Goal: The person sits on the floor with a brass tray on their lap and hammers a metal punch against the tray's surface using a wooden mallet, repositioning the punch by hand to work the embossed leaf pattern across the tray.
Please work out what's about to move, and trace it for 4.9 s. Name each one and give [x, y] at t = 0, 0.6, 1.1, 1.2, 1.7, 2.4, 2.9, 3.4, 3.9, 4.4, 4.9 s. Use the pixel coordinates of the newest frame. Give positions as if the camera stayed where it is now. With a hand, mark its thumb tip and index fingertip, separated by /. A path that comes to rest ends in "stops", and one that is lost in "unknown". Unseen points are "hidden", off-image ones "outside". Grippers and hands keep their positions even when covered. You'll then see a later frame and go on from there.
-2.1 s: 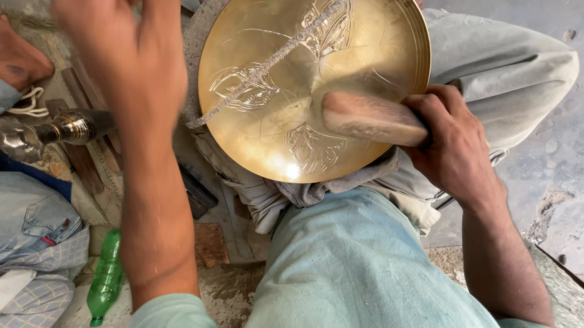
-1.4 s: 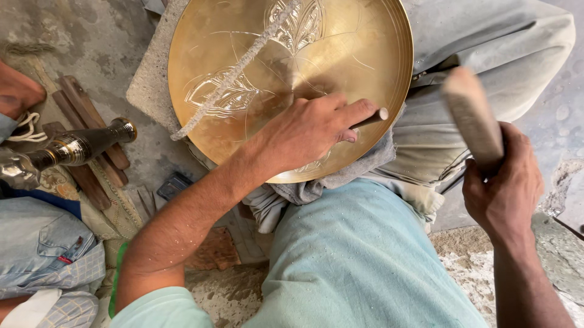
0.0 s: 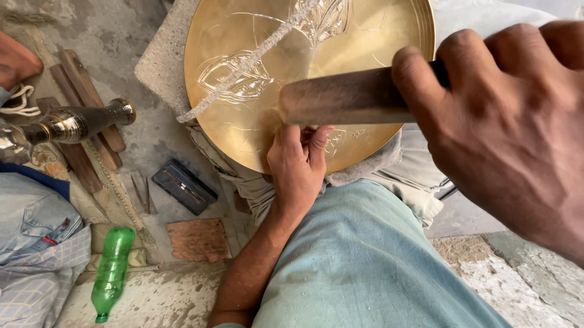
wooden mallet stick: [438, 91] [442, 81] [486, 107] [508, 119] [457, 176] [491, 173] [498, 146] [501, 125] [411, 95] [461, 81] [474, 58]
metal punch: [306, 135] [306, 126] [344, 114] [357, 114] [380, 142] [386, 133] [351, 111] [359, 126] [298, 143] [303, 117] [328, 117]
left hand: [328, 128]/[311, 121] [329, 125]/[314, 122] [361, 125]/[354, 99] [362, 129]/[365, 99] [362, 145]/[379, 135] [369, 135]/[392, 125] [358, 131]/[357, 98] [352, 139]/[365, 114] [317, 126]/[303, 119] [324, 125]/[305, 118] [336, 130]/[331, 104]
right hand: [434, 95]/[417, 50] [457, 94]/[444, 39] [497, 112]/[498, 86] [495, 124]/[502, 95] [461, 184]/[475, 163] [468, 177]/[500, 159] [473, 166]/[498, 151] [468, 140]/[497, 106] [446, 98]/[403, 57] [481, 98]/[452, 42] [478, 96]/[471, 47]

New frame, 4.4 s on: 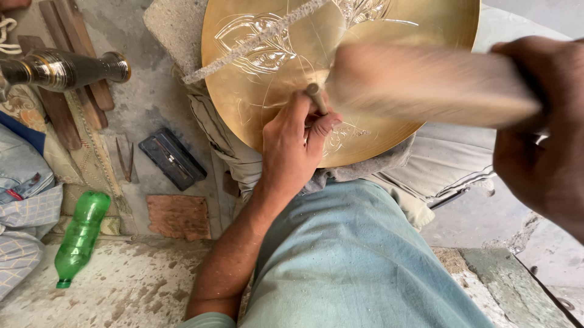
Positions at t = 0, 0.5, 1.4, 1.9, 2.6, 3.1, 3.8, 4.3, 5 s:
wooden mallet stick: [502, 91] [510, 71] [362, 101] [379, 74] [492, 124] [475, 163] [502, 114] [530, 55] [435, 42]
metal punch: [319, 104] [346, 108] hidden hidden [363, 116] [364, 102] [347, 108] [333, 106] [315, 110]
left hand: [341, 116]/[322, 105] [352, 123]/[352, 95] [318, 134]/[311, 133] [326, 127]/[311, 124] [361, 129]/[366, 105] [361, 107]/[376, 88] [358, 113]/[359, 91] [343, 123]/[330, 93] [333, 121]/[311, 103]
right hand: [516, 112]/[505, 46] [504, 111]/[510, 58] [390, 94]/[342, 44] [426, 83]/[370, 30] [515, 146]/[506, 102] [463, 175]/[489, 147] [510, 118]/[499, 76] [490, 85]/[488, 52] [463, 54]/[433, 10]

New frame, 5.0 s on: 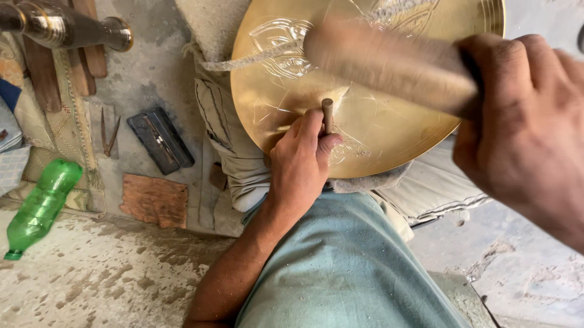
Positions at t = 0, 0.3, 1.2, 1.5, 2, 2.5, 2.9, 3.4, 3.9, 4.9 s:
wooden mallet stick: [456, 84] [431, 96] [428, 75] [465, 107] [481, 179] [468, 207] [500, 189] [505, 148] [472, 109] [505, 157]
metal punch: [328, 122] [314, 134] [318, 130] [337, 127] [376, 138] [377, 136] [376, 149] [339, 117] [333, 121] [329, 122]
left hand: [343, 136]/[325, 114] [333, 140]/[309, 140] [339, 138]/[316, 135] [352, 137]/[335, 124] [366, 149]/[379, 131] [376, 153]/[392, 125] [361, 155]/[389, 138] [351, 134]/[338, 111] [346, 136]/[332, 111] [344, 138]/[326, 119]
right hand: [479, 99]/[462, 55] [430, 95]/[435, 71] [453, 97]/[431, 40] [494, 125]/[467, 81] [489, 191]/[495, 160] [449, 215]/[477, 197] [456, 203]/[493, 189] [491, 171]/[524, 132] [483, 126]/[477, 83] [490, 171]/[509, 125]

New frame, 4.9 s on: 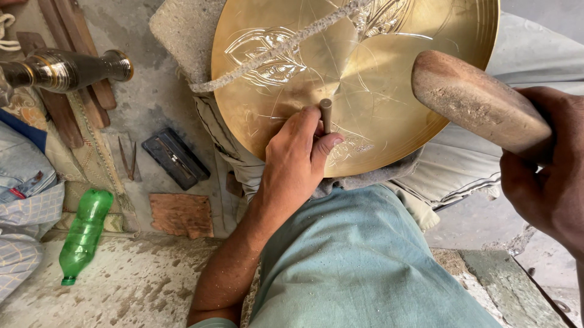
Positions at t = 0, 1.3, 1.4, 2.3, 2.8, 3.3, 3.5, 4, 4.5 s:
wooden mallet stick: [525, 129] [408, 92] [401, 98] [516, 108] [508, 145] [472, 180] [475, 193] [490, 184] [476, 151]
metal punch: [327, 121] [301, 144] [304, 148] [342, 122] [364, 123] [373, 139] [374, 147] [352, 128] [360, 135]
left hand: [344, 135]/[322, 118] [324, 140]/[301, 146] [322, 140]/[301, 142] [352, 142]/[342, 102] [356, 141]/[365, 113] [364, 154]/[372, 134] [358, 156]/[373, 141] [351, 145]/[347, 126] [346, 148]/[358, 129]
right hand: [510, 147]/[525, 94] [406, 90]/[392, 51] [407, 96]/[379, 55] [511, 133]/[513, 71] [490, 157]/[520, 113] [462, 205]/[483, 178] [455, 215]/[491, 186] [460, 199]/[494, 183] [467, 180]/[486, 137]

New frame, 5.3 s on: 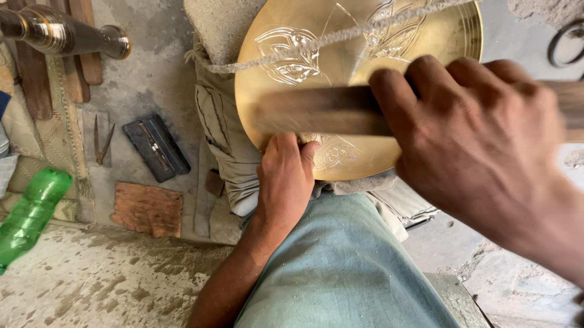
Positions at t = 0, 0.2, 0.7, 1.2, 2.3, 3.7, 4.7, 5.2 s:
wooden mallet stick: [429, 111] [441, 119] [435, 102] [449, 140] [456, 134] [477, 183] [474, 182] [532, 149]
metal punch: [300, 142] [299, 148] [299, 148] [332, 135] [323, 135] hidden [247, 149] [329, 120]
left hand: [319, 142]/[298, 141] [317, 143]/[296, 138] [317, 145]/[298, 143] [338, 148]/[332, 129] [337, 144]/[321, 133] [228, 172]/[223, 159] [276, 154]/[263, 143] [352, 133]/[330, 127]
right hand: [404, 90]/[398, 82] [396, 111]/[410, 101] [386, 99]/[389, 87] [464, 145]/[458, 119] [458, 132]/[452, 106] [448, 176]/[477, 171] [452, 177]/[472, 175] [521, 154]/[540, 114]

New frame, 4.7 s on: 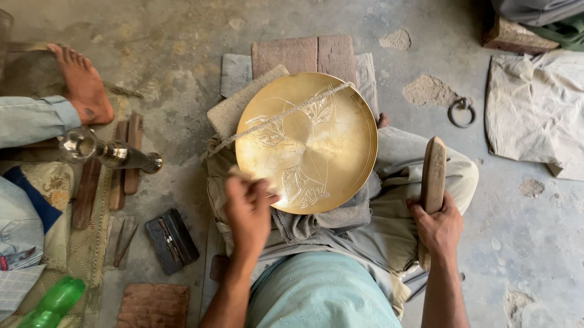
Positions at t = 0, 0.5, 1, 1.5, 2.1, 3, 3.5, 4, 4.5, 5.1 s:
wooden mallet stick: [431, 200] [425, 145] [402, 130] [437, 196] [398, 140] [408, 152] [419, 137] [417, 147] [408, 151] [417, 149]
metal punch: [245, 181] [301, 166] [314, 166] [351, 175] [320, 165] [326, 162] stops
left hand: [265, 182]/[256, 177] [319, 171]/[304, 172] [329, 170]/[315, 166] [340, 177]/[355, 167] [328, 174]/[320, 160] [330, 171]/[326, 155] [330, 171]/[327, 153] [329, 171]/[327, 153] [330, 169]/[329, 154] [326, 172]/[325, 154]
right hand: [411, 200]/[428, 197] [424, 152]/[414, 124] [390, 139]/[372, 109] [406, 211]/[427, 194] [403, 154]/[390, 129] [423, 163]/[403, 143] [417, 158]/[403, 135] [411, 156]/[402, 138] [417, 164]/[406, 143] [413, 162]/[400, 139]

